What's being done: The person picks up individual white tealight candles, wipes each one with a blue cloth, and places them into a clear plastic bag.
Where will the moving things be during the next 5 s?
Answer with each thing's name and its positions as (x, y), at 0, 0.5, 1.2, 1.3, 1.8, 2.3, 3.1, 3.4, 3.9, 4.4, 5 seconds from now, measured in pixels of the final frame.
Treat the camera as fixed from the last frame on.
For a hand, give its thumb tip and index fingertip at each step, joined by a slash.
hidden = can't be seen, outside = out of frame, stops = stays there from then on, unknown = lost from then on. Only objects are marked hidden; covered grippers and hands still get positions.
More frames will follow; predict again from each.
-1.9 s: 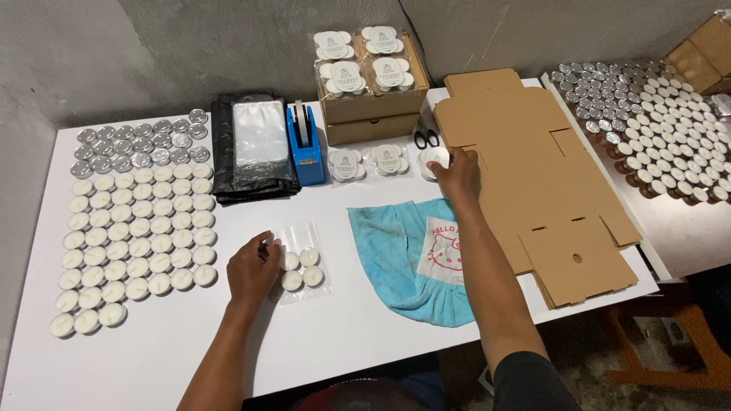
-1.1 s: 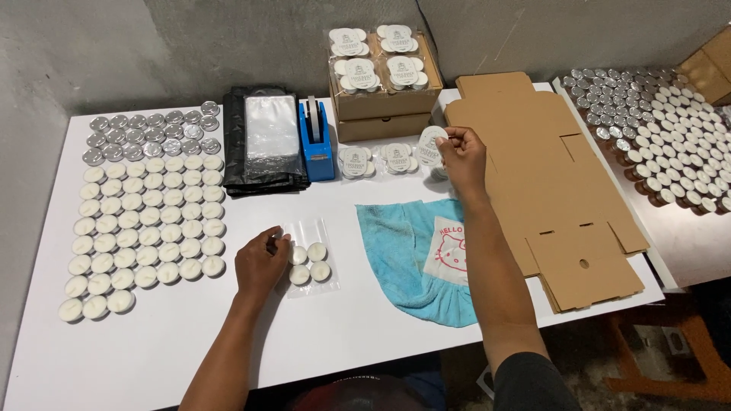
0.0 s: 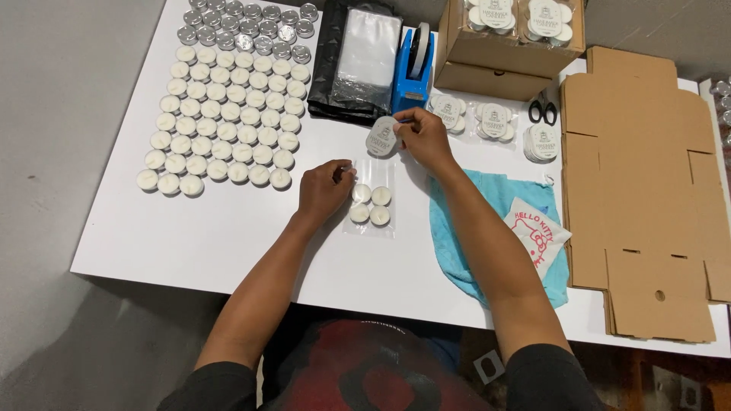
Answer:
clear plastic bag of four tealight candles: (371, 201) (371, 203) (371, 203) (372, 204) (370, 206) (370, 204) (370, 206) (370, 205) (370, 204) (371, 204) (385, 176)
round white printed label: (383, 136) (374, 171) (373, 185) (373, 187) (372, 196) (370, 196) (370, 206) (369, 206) (371, 205) (371, 204) (385, 182)
left hand: (347, 172)/(349, 164) (346, 172)/(349, 165) (347, 172)/(350, 165) (347, 172)/(349, 165) (347, 172)/(349, 165) (350, 172)/(350, 165) (349, 174)/(352, 165) (355, 180)/(353, 174) (361, 180)/(356, 181) (359, 177)/(355, 182) (360, 162)/(363, 160)
right hand: (397, 127)/(393, 119) (388, 156)/(378, 150) (379, 171)/(373, 163) (380, 173)/(374, 166) (381, 177)/(377, 177) (380, 175)/(375, 166) (384, 179)/(371, 165) (409, 170)/(410, 164) (398, 189)/(396, 195) (401, 188)/(396, 191) (410, 163)/(407, 158)

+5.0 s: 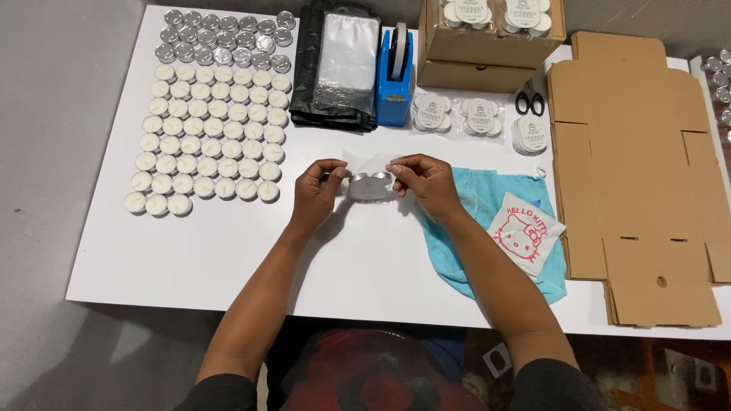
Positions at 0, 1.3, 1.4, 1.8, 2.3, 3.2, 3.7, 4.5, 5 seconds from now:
clear plastic bag of four tealight candles: (370, 183) (367, 201) (368, 201) (369, 196) stops
left hand: (343, 170)/(346, 167) (341, 226)/(349, 223) (349, 228)/(351, 220) (345, 209)/(346, 208) (345, 202)/(344, 190) (352, 200)/(357, 196) stops
right hand: (394, 168)/(391, 163) (392, 221)/(387, 216) (393, 220)/(387, 217) (396, 207)/(392, 207) (391, 198)/(392, 200) (390, 200)/(392, 191) (412, 113)/(409, 109) (396, 90)/(395, 87) (398, 100)/(395, 100)

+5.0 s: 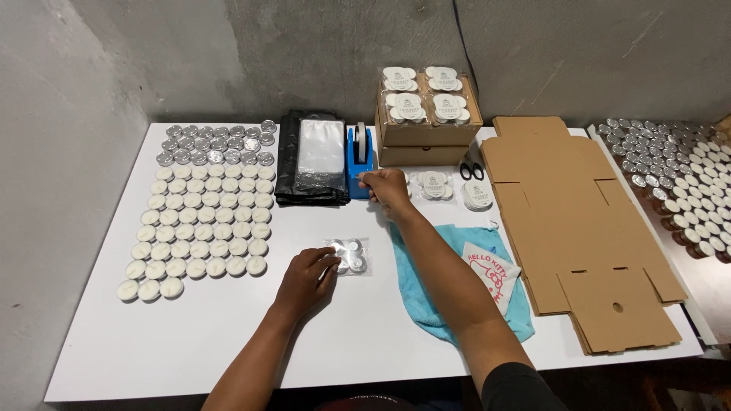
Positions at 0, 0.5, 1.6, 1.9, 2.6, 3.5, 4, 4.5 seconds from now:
clear plastic bag of four tealight candles: (347, 256) (349, 257) (347, 258) (346, 258) (348, 257) (353, 257) (355, 257) (403, 187)
left hand: (334, 266)/(338, 261) (334, 266)/(339, 261) (335, 267)/(338, 262) (336, 266)/(338, 262) (336, 267)/(338, 261) (336, 267)/(339, 257) (346, 277)/(337, 248) (339, 269)/(334, 247)
right hand: (365, 178)/(363, 178) (365, 184)/(364, 186) (349, 250)/(349, 249) (352, 247)/(349, 245) (352, 252)/(353, 236) (365, 278)/(355, 251) (376, 252)/(367, 248) (414, 193)/(416, 194)

